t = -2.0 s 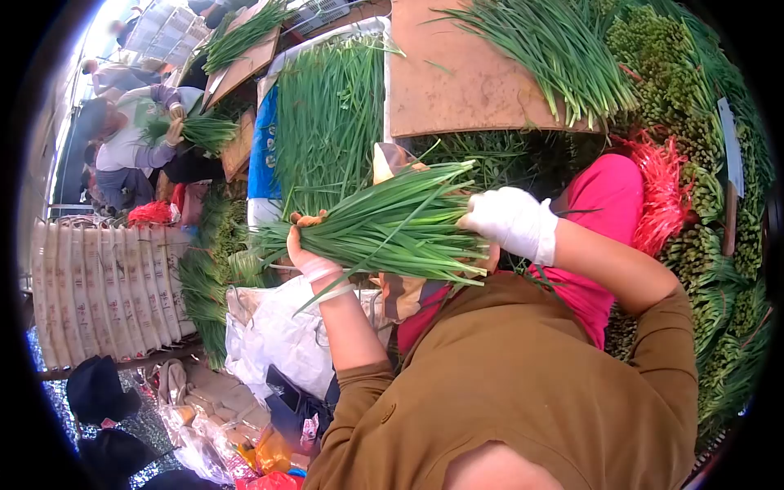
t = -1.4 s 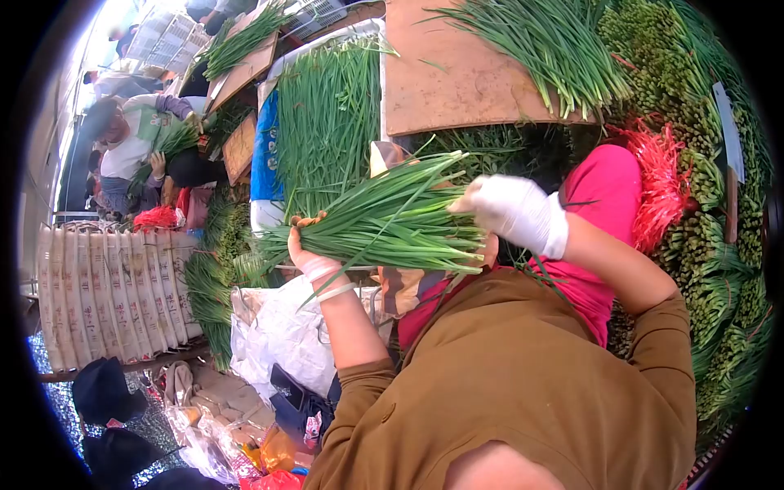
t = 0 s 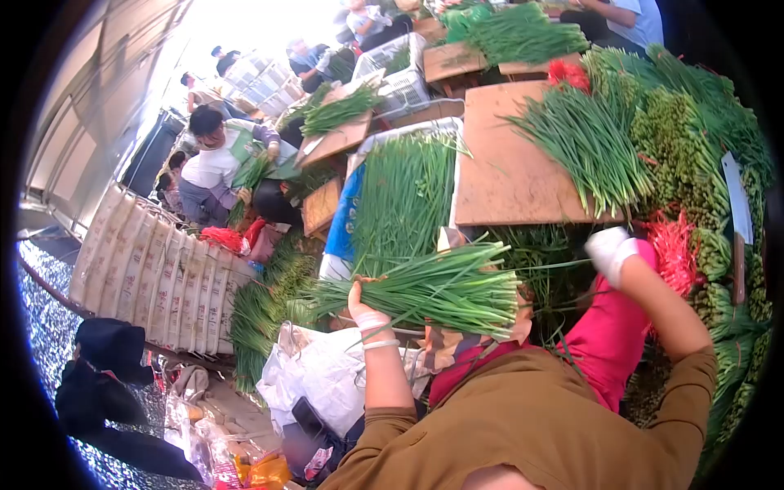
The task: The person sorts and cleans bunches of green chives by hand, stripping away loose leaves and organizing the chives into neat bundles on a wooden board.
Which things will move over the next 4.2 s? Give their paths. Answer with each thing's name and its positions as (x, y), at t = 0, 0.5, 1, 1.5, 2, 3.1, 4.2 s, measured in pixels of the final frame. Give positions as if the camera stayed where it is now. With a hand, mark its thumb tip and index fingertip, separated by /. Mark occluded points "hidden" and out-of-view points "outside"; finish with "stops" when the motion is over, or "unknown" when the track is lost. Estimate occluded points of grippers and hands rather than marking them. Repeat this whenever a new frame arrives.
bunch of green chives: (423, 289) (354, 258) (569, 207) (600, 228) (641, 227) (627, 228) (593, 216)
left hand: (355, 282)/(361, 279) (383, 253)/(368, 237) (424, 213)/(391, 143) (502, 265)/(496, 231) (467, 278)/(466, 269) (462, 276)/(465, 260) (506, 304)/(501, 287)
right hand: (600, 250)/(598, 246) (417, 314)/(409, 239) (581, 163)/(577, 132) (640, 180)/(626, 148) (686, 186)/(673, 170) (665, 191)/(654, 181) (637, 164)/(624, 138)

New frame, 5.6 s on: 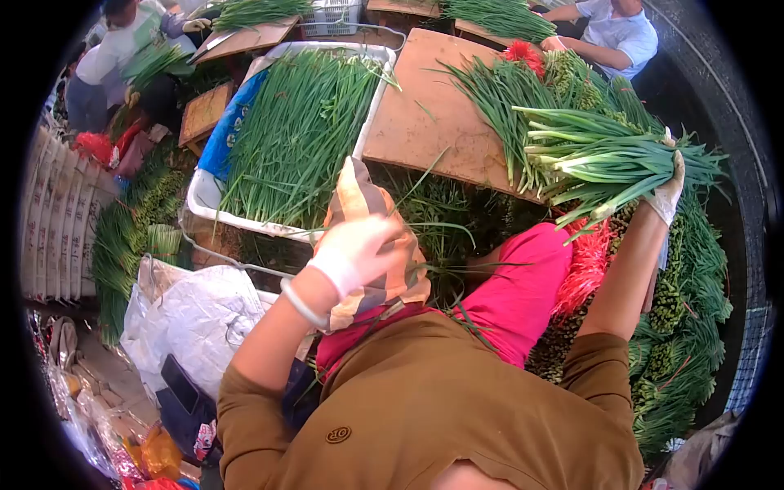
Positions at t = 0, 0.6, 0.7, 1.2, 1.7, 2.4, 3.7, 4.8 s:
bunch of green chives: (616, 163) (579, 175) (593, 177) (616, 194) (620, 197) (605, 134) (525, 86) (540, 90)
left hand: (402, 255)/(396, 238) (444, 231)/(455, 233) (400, 234)/(400, 233) (466, 230)/(468, 213) (467, 126)/(459, 102) (500, 155)/(500, 154) (472, 138)/(442, 116) (475, 147)/(462, 116)
right hand: (675, 154)/(664, 135) (643, 158)/(634, 142) (652, 163)/(643, 147) (672, 183)/(664, 155) (674, 202)/(667, 176) (626, 157)/(609, 136) (536, 144)/(541, 118) (547, 164)/(544, 158)

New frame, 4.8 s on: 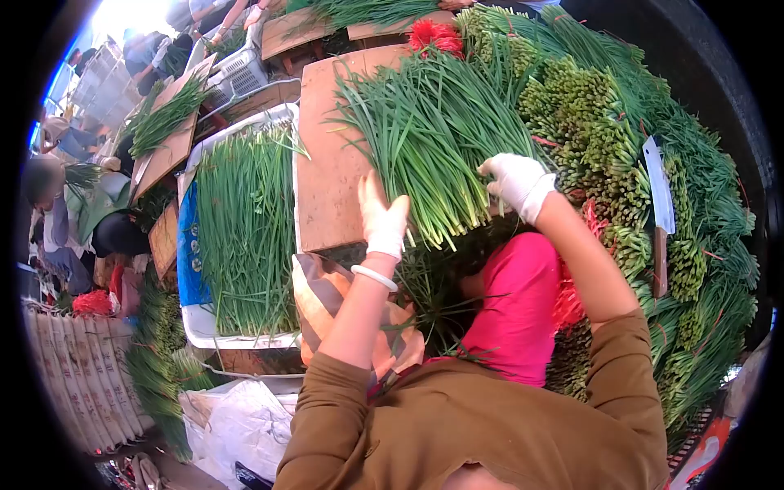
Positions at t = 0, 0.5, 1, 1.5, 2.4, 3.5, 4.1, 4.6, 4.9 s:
left hand: (404, 197)/(375, 168) (423, 192)/(438, 184) (458, 185)/(470, 176) (437, 194)/(442, 186) (405, 200)/(407, 192) (423, 208)/(425, 194) (466, 202)/(471, 196) (457, 208)/(462, 201) (453, 209)/(460, 201)
right hand: (493, 179)/(488, 171) (544, 227)/(548, 222) (482, 211)/(480, 207) (477, 200)/(479, 197) (448, 207)/(465, 202) (514, 232)/(526, 230) (485, 354)/(477, 338) (502, 200)/(502, 223) (503, 326)/(508, 321)

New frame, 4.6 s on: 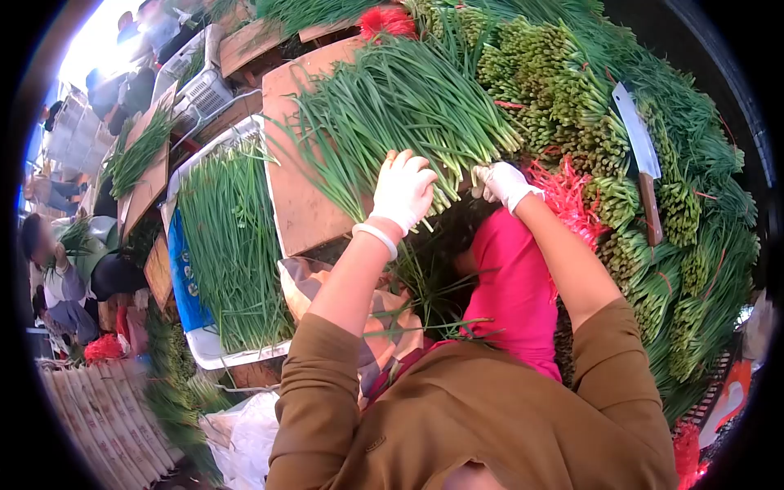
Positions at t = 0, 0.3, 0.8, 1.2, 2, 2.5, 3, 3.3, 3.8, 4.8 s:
bunch of green chives: (374, 126) (374, 126) (384, 129) (366, 136) (380, 145) (370, 150) (367, 135) stops
left hand: (428, 186)/(432, 178) (424, 188)/(430, 178) (369, 171)/(349, 152) (340, 182)/(320, 165) (350, 184)/(337, 182) (332, 192)/(332, 191) (329, 194)/(329, 192) (331, 200)/(333, 195) (332, 206)/(327, 195) (368, 263)/(362, 251)
right hand: (474, 171)/(479, 194) (493, 298)/(498, 292) (468, 131)/(480, 104) (435, 125)/(437, 108) (440, 128)/(454, 104) (416, 125)/(419, 102) (331, 173)/(334, 173) (323, 184)/(330, 179) (336, 202)/(344, 202) (362, 182)/(370, 189)

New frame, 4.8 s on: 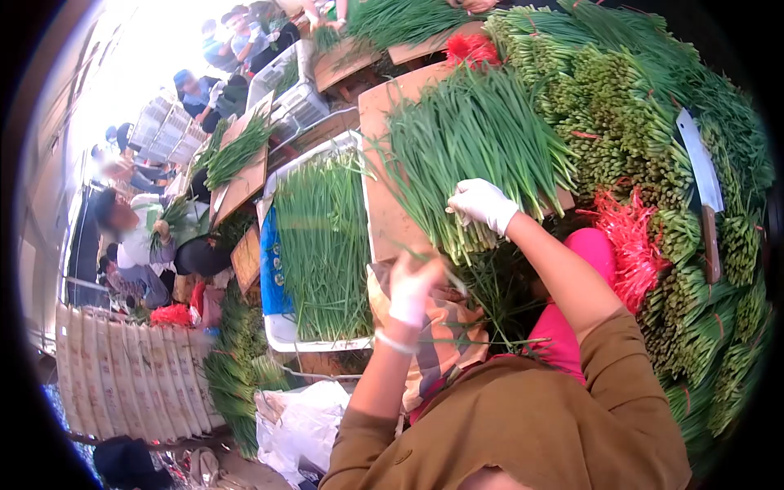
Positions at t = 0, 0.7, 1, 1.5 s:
left hand: (446, 274)/(443, 263) (418, 212)/(408, 200) (556, 220)/(567, 207) (541, 224)/(550, 191)
right hand: (448, 203)/(456, 209) (558, 122)/(555, 121) (532, 147)/(539, 156) (509, 134)/(516, 137)

